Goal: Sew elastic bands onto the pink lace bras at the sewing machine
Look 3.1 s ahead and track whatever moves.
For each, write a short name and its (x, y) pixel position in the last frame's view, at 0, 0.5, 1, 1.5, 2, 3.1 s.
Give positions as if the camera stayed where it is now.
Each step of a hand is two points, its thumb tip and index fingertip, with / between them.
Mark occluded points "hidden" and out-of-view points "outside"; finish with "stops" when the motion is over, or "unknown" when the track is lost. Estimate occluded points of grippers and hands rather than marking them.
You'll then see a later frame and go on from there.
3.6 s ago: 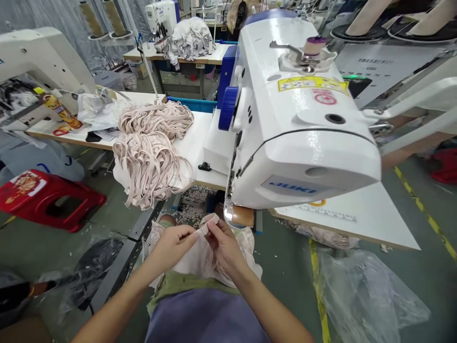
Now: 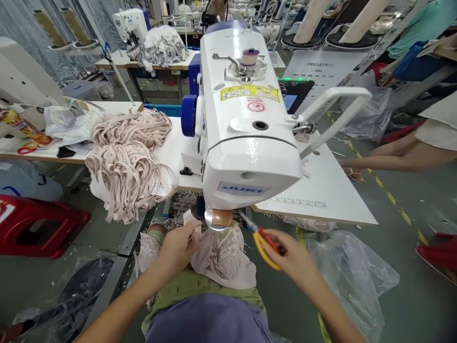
pink lace bra: (221, 255) (222, 265) (239, 259) (239, 232) stops
red and yellow scissors: (263, 240) (290, 184) stops
left hand: (199, 235)/(205, 235) (204, 241)/(205, 248) (225, 231)/(223, 244) (219, 223)/(220, 215) stops
right hand: (264, 243)/(262, 233) (237, 255)/(231, 241) (238, 219)/(237, 219) (233, 195)/(233, 198) (232, 194)/(232, 199) (232, 193)/(230, 194)

